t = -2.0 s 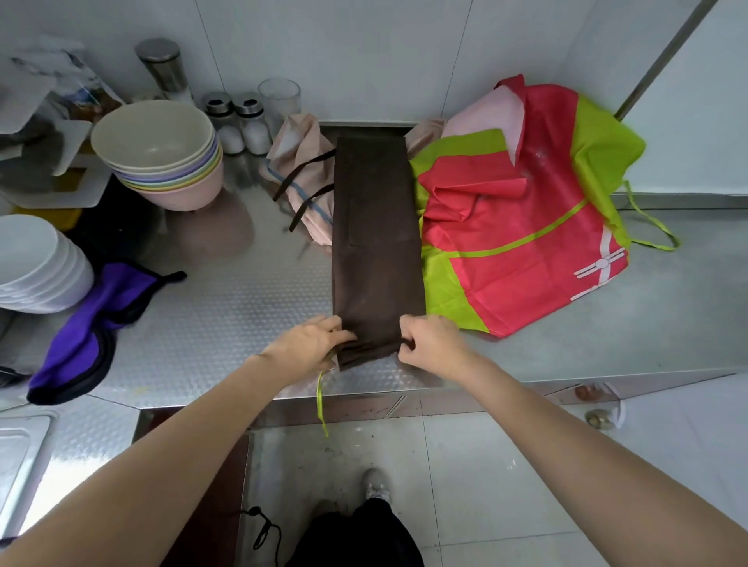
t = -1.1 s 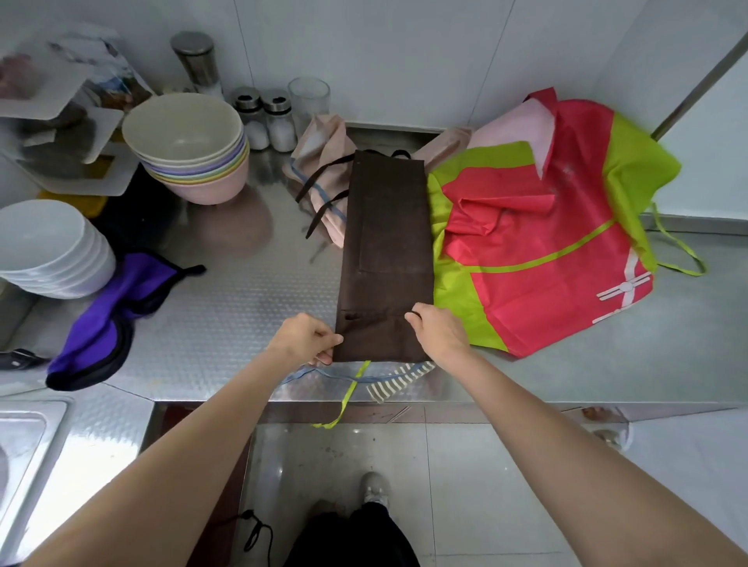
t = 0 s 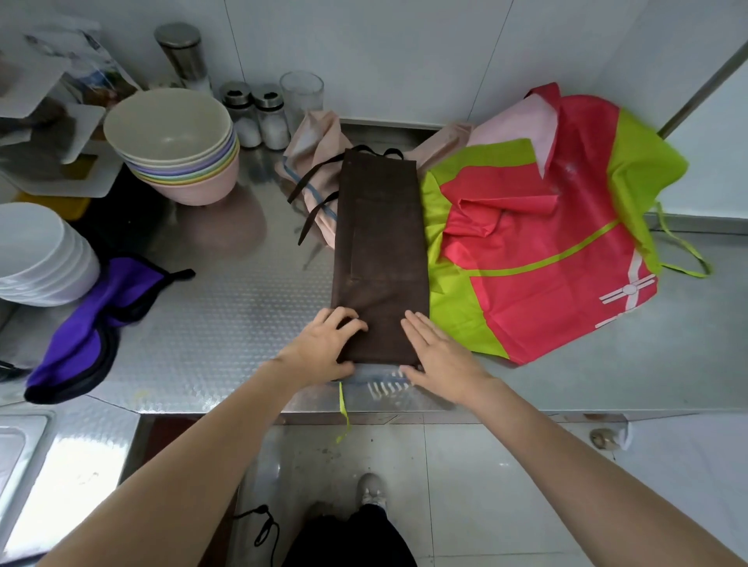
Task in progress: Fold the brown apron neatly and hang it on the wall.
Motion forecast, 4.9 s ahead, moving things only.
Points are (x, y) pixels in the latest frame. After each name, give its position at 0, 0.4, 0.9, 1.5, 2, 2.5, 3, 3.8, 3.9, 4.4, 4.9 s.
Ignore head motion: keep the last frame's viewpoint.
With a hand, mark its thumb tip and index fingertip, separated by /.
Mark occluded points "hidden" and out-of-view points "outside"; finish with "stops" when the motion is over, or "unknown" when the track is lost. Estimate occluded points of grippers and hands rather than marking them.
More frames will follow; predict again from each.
brown apron: (381, 260) (380, 257) (373, 279) (372, 275) (371, 292) (369, 294) (369, 291) (364, 307) (366, 309) (358, 303) (316, 333)
left hand: (354, 362)/(367, 323) (332, 332)/(330, 321) (339, 347)/(323, 347) (353, 367)/(372, 319) (319, 345)/(321, 345) (328, 326)/(311, 316) (345, 351)/(365, 310) (334, 309)/(311, 294) (332, 326)/(326, 292) (331, 327)/(341, 292) (281, 327)/(270, 325)
right hand: (398, 366)/(401, 315) (409, 327)/(407, 321) (416, 315)/(420, 349) (389, 346)/(398, 306) (403, 325)/(403, 332) (407, 307)/(415, 326) (391, 358)/(386, 309) (382, 324)/(394, 295) (396, 333)/(394, 311) (381, 334)/(370, 304) (341, 312)/(350, 304)

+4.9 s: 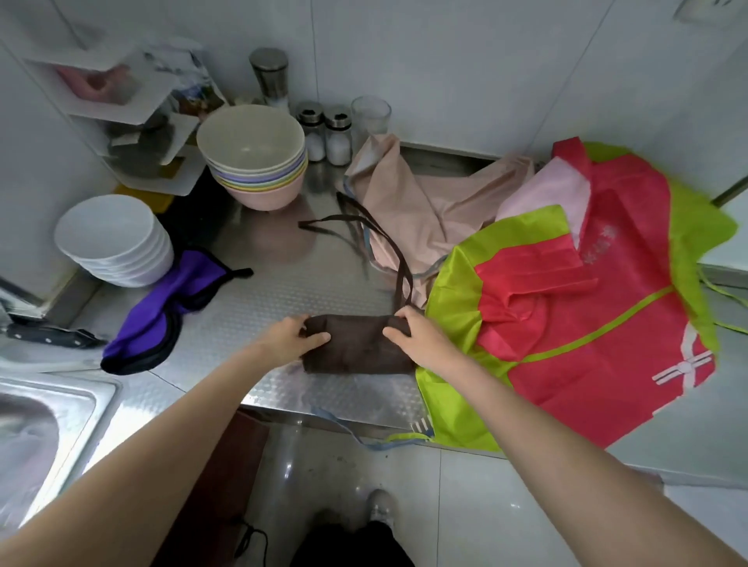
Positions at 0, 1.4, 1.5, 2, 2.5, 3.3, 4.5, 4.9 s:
brown apron: (358, 344) (377, 369) (377, 371) (380, 374) (360, 241) (400, 335) (372, 291) (368, 360)
left hand: (326, 334)/(315, 331) (370, 349)/(366, 347) (371, 355)/(373, 338) (378, 358)/(385, 334) (350, 248)/(359, 234) (395, 312)/(400, 278) (369, 279)/(373, 274) (363, 345)/(366, 335)
right hand: (384, 327)/(393, 320) (375, 311)/(380, 304) (366, 310)/(372, 297) (345, 246)/(345, 272) (459, 213)/(446, 237) (423, 255)/(412, 277) (392, 258)/(390, 258) (379, 303)/(372, 287)

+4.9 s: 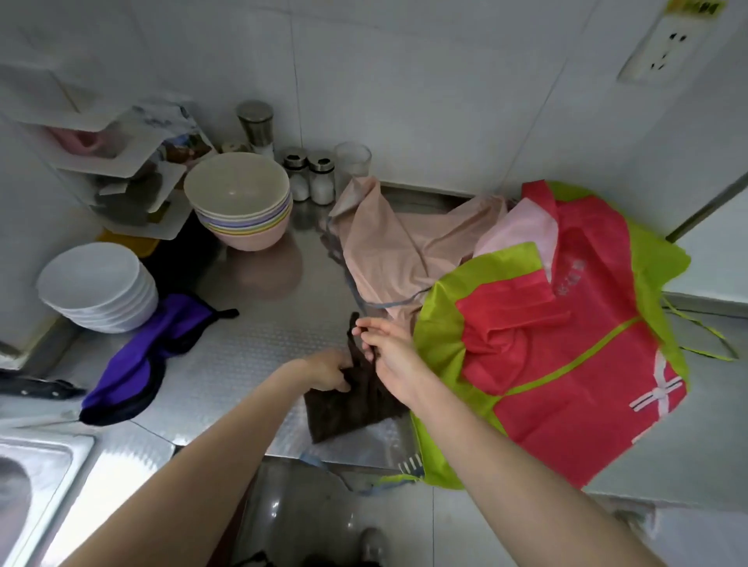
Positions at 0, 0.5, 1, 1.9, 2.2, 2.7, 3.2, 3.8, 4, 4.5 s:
brown apron: (354, 401) (367, 397) (356, 402) (365, 383) (364, 388) (361, 388) (336, 399) (343, 381) (339, 382) (361, 380)
left hand: (348, 386)/(352, 374) (367, 383)/(372, 375) (354, 352)/(351, 357) (357, 346)/(369, 346) (349, 345)/(354, 349) (347, 336)/(350, 337) (324, 340)/(330, 336) (339, 304)/(344, 316) (355, 313)/(357, 319) (349, 301)/(360, 323)
right hand: (363, 344)/(356, 329) (340, 285)/(333, 277) (367, 336)/(360, 325) (355, 337)/(359, 344) (353, 340)/(358, 333) (341, 342)/(344, 341) (337, 358)/(344, 377) (341, 317)/(356, 321) (353, 292)/(357, 313) (357, 322)/(348, 314)

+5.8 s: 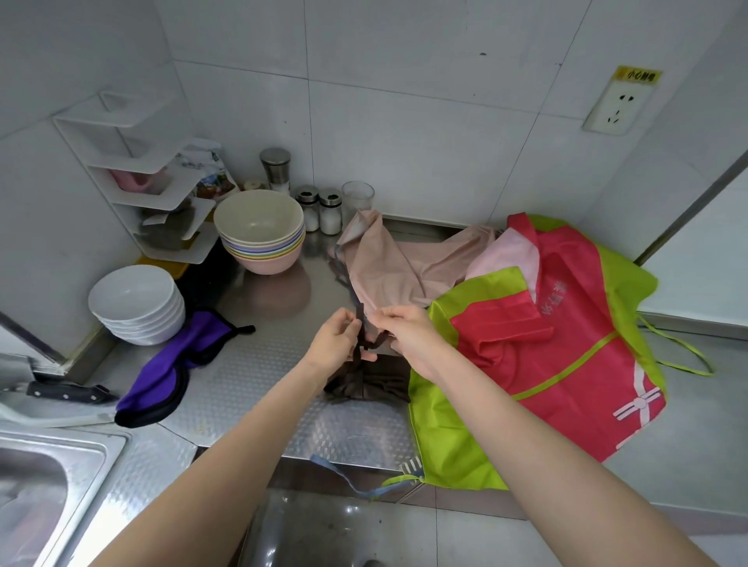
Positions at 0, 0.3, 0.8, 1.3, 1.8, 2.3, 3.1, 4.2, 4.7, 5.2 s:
brown apron: (369, 379) (363, 381) (367, 389) (370, 391) (370, 395) (366, 386) (398, 326) (636, 232) outside outside
left hand: (356, 318)/(358, 330) (331, 329)/(334, 336) (368, 344)/(371, 348) (360, 341)/(374, 347) (363, 335)/(368, 349) (344, 339)/(350, 343) (357, 350)/(371, 286) (596, 283)/(632, 216) outside outside
right hand: (367, 316)/(368, 323) (367, 331)/(356, 334) (375, 323)/(365, 319) (378, 334)/(369, 337) (368, 335)/(354, 329) (380, 343)/(362, 312) (389, 274)/(386, 275) (687, 205)/(675, 205) outside outside

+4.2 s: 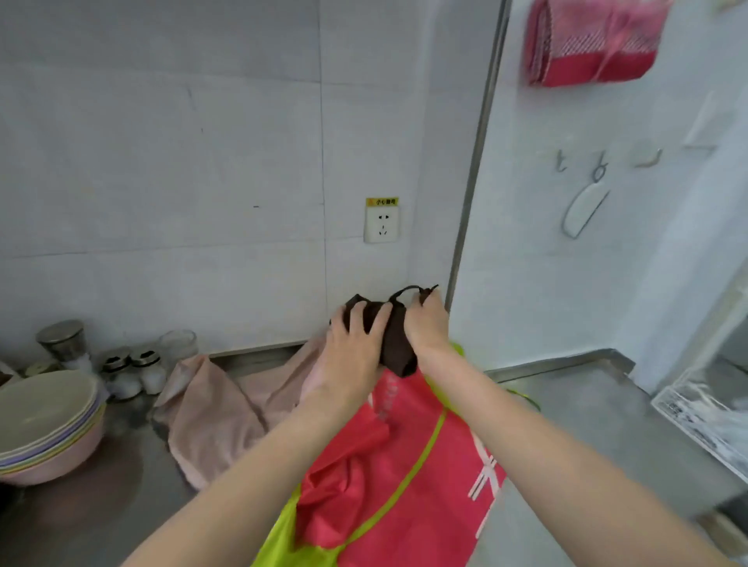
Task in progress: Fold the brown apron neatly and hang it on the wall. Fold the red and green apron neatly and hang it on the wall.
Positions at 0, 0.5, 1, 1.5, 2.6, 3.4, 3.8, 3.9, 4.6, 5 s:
brown apron: (381, 331) (576, 140) (638, 19) (610, 29) (588, 61) (598, 53) stops
red and green apron: (403, 462) (403, 462) (403, 462) (403, 462) (403, 462) (403, 462) (380, 465) (379, 469) (381, 459) (361, 438)
left hand: (379, 380)/(384, 315) (570, 156)/(552, 135) outside/(595, 3) (588, 12)/(571, 36) (557, 46)/(539, 56) (368, 232)/(365, 220) (308, 420)/(311, 388) (300, 465)/(301, 424) (293, 447)/(292, 444) (280, 355)/(286, 356)
right hand: (416, 297)/(414, 297) (614, 69)/(615, 69) outside outside (616, 54)/(625, 33) (537, 140)/(547, 107) (351, 420)/(365, 387) (352, 458)/(356, 433) (322, 341)/(325, 327) (287, 471)/(321, 391)

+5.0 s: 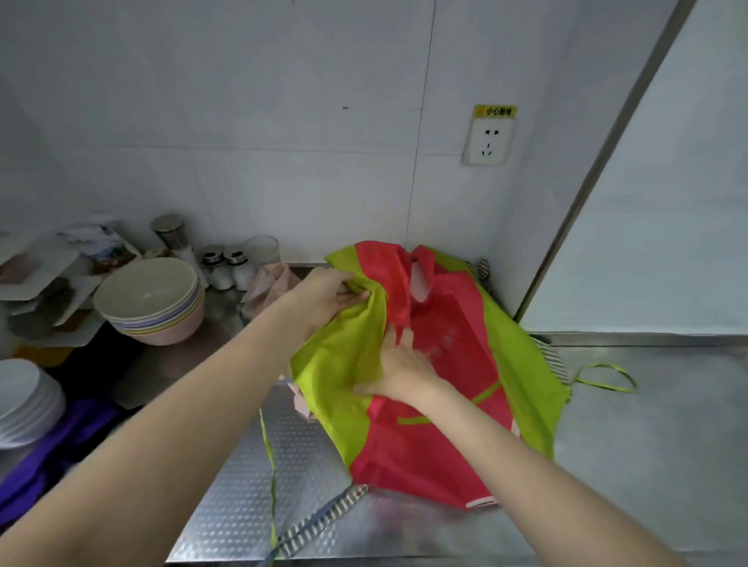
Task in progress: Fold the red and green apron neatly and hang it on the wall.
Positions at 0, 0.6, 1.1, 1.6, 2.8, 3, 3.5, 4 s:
red and green apron: (423, 374) (335, 322) (332, 348) (129, 134) (129, 253) (179, 282) (100, 264) (29, 335)
left hand: (354, 280)/(360, 282) (229, 138)/(220, 124) (268, 270)/(280, 230) outside (220, 184)/(247, 102) (248, 156)/(263, 138) outside (197, 42)/(125, 29)
right hand: (349, 392)/(390, 323) (404, 319)/(413, 318) (312, 265)/(328, 274) outside outside outside (291, 111)/(341, 73) (160, 55)/(204, 34)

